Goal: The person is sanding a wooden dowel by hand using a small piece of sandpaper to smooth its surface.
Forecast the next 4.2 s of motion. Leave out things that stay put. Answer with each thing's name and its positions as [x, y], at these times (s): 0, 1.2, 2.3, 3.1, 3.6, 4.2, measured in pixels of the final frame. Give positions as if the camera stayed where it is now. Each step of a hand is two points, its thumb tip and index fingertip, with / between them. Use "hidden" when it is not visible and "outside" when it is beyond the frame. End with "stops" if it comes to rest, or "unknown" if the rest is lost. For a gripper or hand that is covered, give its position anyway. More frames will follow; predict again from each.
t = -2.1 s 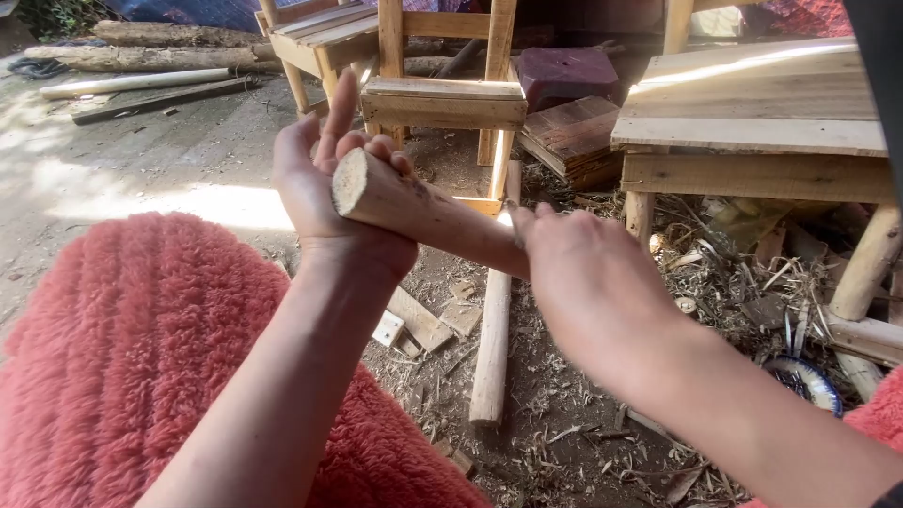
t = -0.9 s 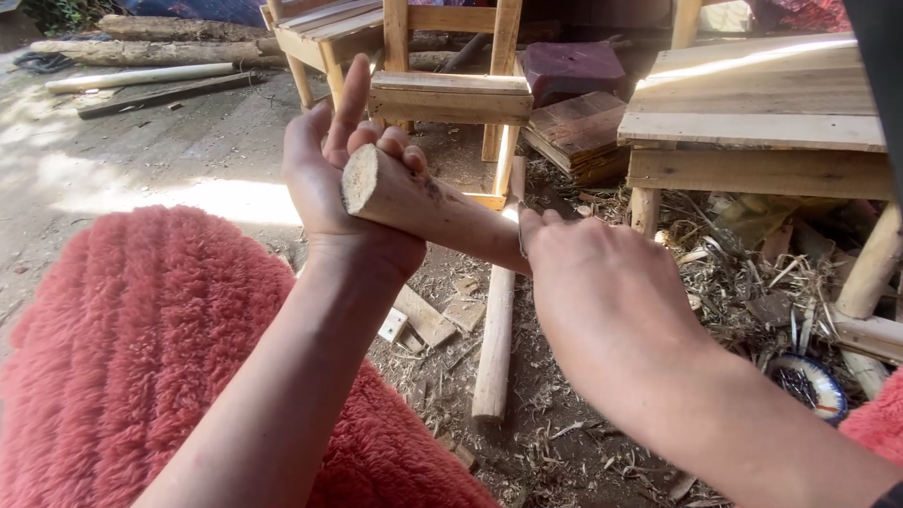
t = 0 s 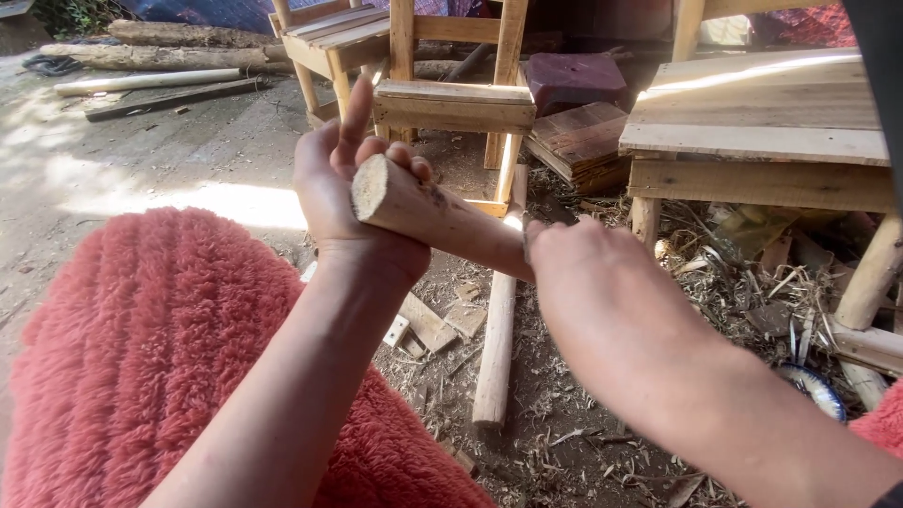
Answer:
left hand: [334, 120]/[366, 76] [339, 89]/[407, 51] [304, 143]/[332, 163] [319, 132]/[354, 153] [329, 122]/[364, 147] [335, 118]/[369, 154]
right hand: [547, 278]/[549, 264] [558, 287]/[529, 270] [525, 269]/[528, 253] [557, 258]/[538, 234] [564, 279]/[565, 280] [576, 276]/[550, 277]

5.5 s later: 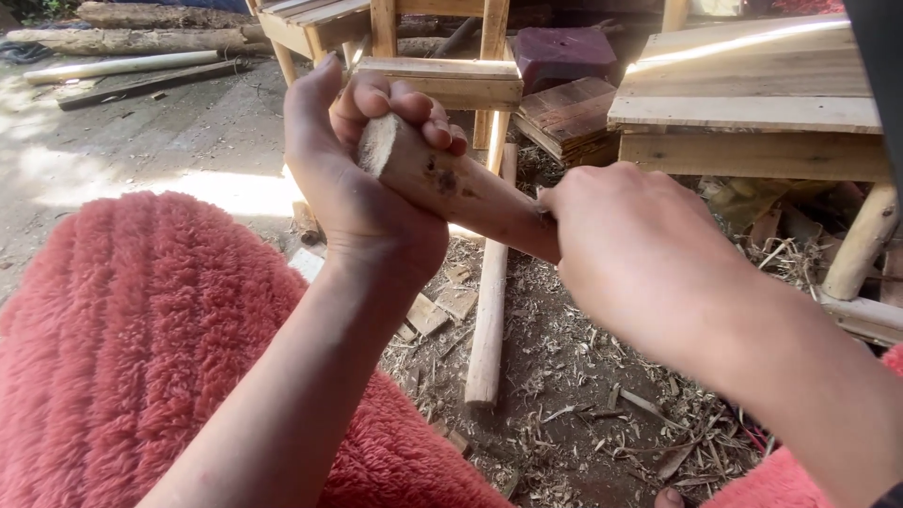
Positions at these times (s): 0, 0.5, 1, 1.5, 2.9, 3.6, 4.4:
pale wooden dowel with knots: [470, 193] [474, 196] [470, 203] [466, 201] [443, 210] [452, 198] [449, 201]
small piece of sandpaper: [545, 206] [554, 210] [570, 224] [583, 236] hidden hidden hidden
left hand: [329, 70]/[364, 117] [348, 68]/[366, 114] [328, 97]/[337, 118] [337, 77]/[339, 113] [306, 136]/[348, 116] [331, 118]/[377, 117] [325, 126]/[373, 118]
right hand: [579, 245]/[550, 235] [560, 232]/[569, 274] [626, 263]/[626, 264] [605, 269]/[574, 258] [554, 270]/[524, 237] [559, 257]/[525, 223] [549, 258]/[525, 249]

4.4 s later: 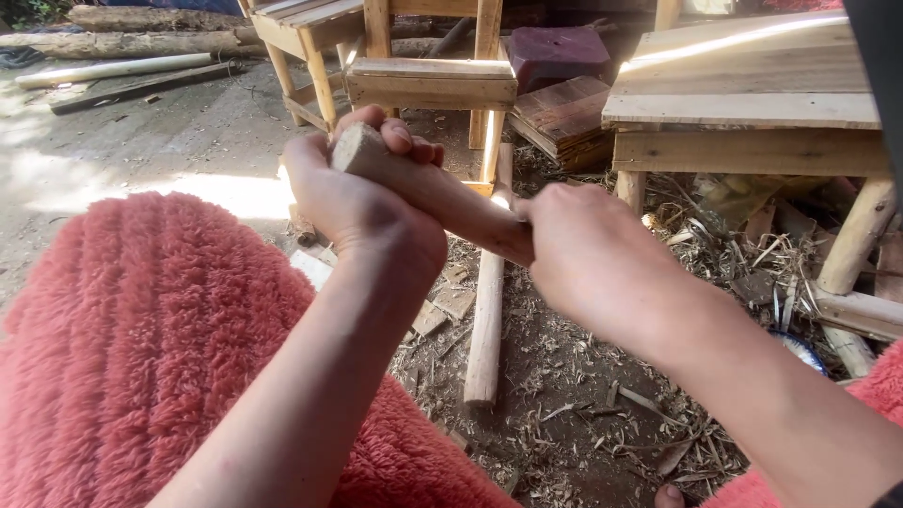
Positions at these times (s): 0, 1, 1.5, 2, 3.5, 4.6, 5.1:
pale wooden dowel with knots: [443, 198] [404, 128] [473, 190] [451, 200] [410, 169] [401, 193] [401, 189]
small piece of sandpaper: hidden [400, 38] [572, 227] hidden [590, 288] hidden [570, 269]
left hand: [318, 124]/[366, 116] [358, 94]/[348, 63] [359, 107]/[363, 82] [318, 126]/[364, 105] [481, 152]/[468, 156] [448, 163]/[447, 172] [444, 162]/[440, 170]
right hand: [543, 252]/[519, 244] [436, 149]/[396, 38] [587, 268]/[563, 264] [575, 277]/[530, 190] [590, 306]/[580, 314] [594, 290]/[568, 297] [582, 300]/[558, 247]

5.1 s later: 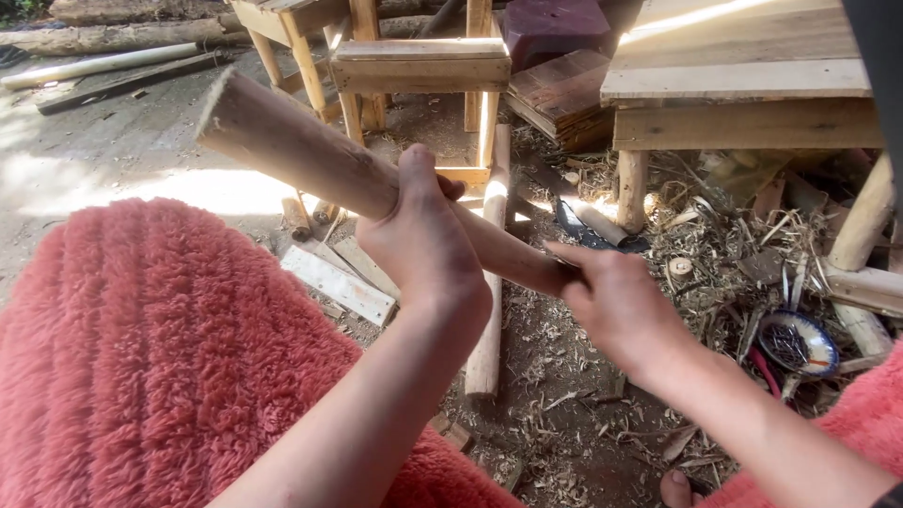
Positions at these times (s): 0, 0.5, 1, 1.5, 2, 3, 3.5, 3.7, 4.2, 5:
pale wooden dowel with knots: [381, 186] [380, 163] [408, 143] [439, 148] [453, 156] [403, 164] [412, 132] [401, 141] [419, 159] [427, 171]
small piece of sandpaper: [562, 260] [571, 264] [558, 238] [580, 243] [583, 238] [520, 223] [581, 262] [545, 224] [581, 257] [589, 262]
left hand: [422, 156]/[420, 164] [432, 116]/[422, 153] [483, 133]/[452, 134] [531, 181]/[511, 153] [538, 210]/[524, 187] [491, 118]/[467, 151] [449, 98]/[450, 102] [457, 106]/[464, 130] [494, 142]/[483, 151] [504, 151]/[502, 174]
right hand: [574, 291]/[548, 237] [574, 294]/[574, 262] [568, 279]/[562, 227] [596, 273]/[563, 264] [598, 283]/[574, 295] [539, 289]/[511, 268] [588, 304]/[570, 220] [567, 297]/[542, 226] [573, 282]/[567, 275] [598, 300]/[587, 289]

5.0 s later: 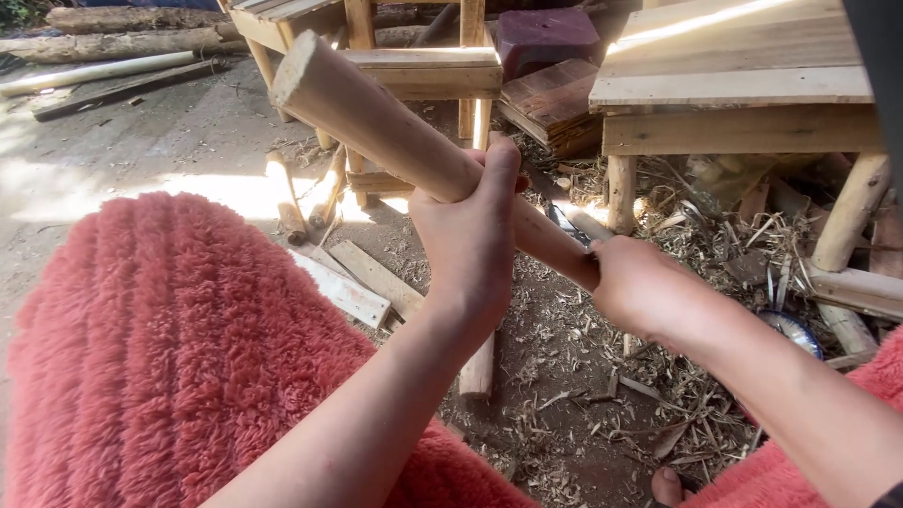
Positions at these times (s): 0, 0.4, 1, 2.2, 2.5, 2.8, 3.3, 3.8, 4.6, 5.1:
pale wooden dowel with knots: [440, 167] [454, 167] [458, 164] [458, 171] [451, 171] [460, 173] [460, 165] [466, 165] [465, 163] [470, 155]
small piece of sandpaper: [593, 258] [591, 253] [604, 258] [593, 256] [580, 245] [584, 248] [598, 250] [595, 250] [592, 255] [610, 258]
left hand: [518, 146]/[514, 169] [532, 149]/[527, 174] [534, 152]/[536, 174] [534, 165]/[528, 180] [529, 163]/[525, 176] [547, 173]/[533, 182] [540, 158]/[535, 178] [546, 171]/[542, 181] [548, 172]/[537, 183] [553, 156]/[540, 179]
right hand: [601, 294]/[590, 285] [601, 285]/[591, 311] [587, 290]/[606, 310] [585, 286]/[596, 310] [589, 278]/[583, 282] [579, 270]/[593, 291] [598, 293]/[607, 302] [564, 268]/[603, 319] [590, 286]/[601, 307] [631, 299]/[618, 308]

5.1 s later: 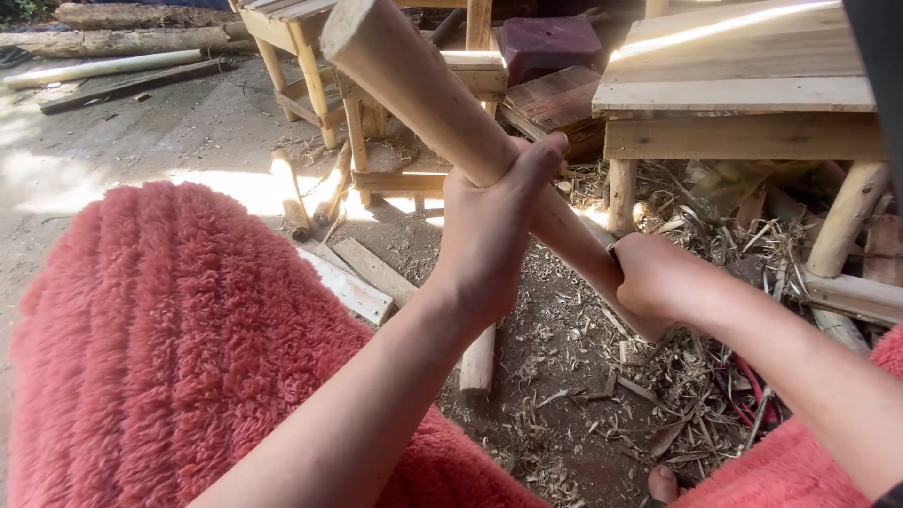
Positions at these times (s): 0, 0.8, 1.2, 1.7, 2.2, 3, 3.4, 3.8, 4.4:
pale wooden dowel with knots: [477, 148] [487, 162] [480, 157] [478, 157] [477, 155] [463, 156] [467, 157] [488, 166] [448, 192]
small piece of sandpaper: [614, 254] [615, 250] [596, 239] [597, 239] [601, 242] [593, 244] [592, 242] [601, 224] [622, 283]
left hand: [561, 148]/[548, 172] [564, 181]/[550, 170] [560, 178]/[544, 164] [556, 177]/[543, 166] [554, 177]/[540, 163] [557, 175]/[531, 159] [566, 183]/[537, 164] [572, 206]/[562, 174] [554, 150]/[515, 171]
right hand: [634, 295]/[621, 304] [623, 288]/[617, 303] [605, 278]/[594, 278] [579, 267]/[578, 284] [583, 265]/[584, 276] [619, 305]/[605, 274] [620, 302]/[597, 263] [637, 282]/[587, 233] [627, 314]/[609, 311]

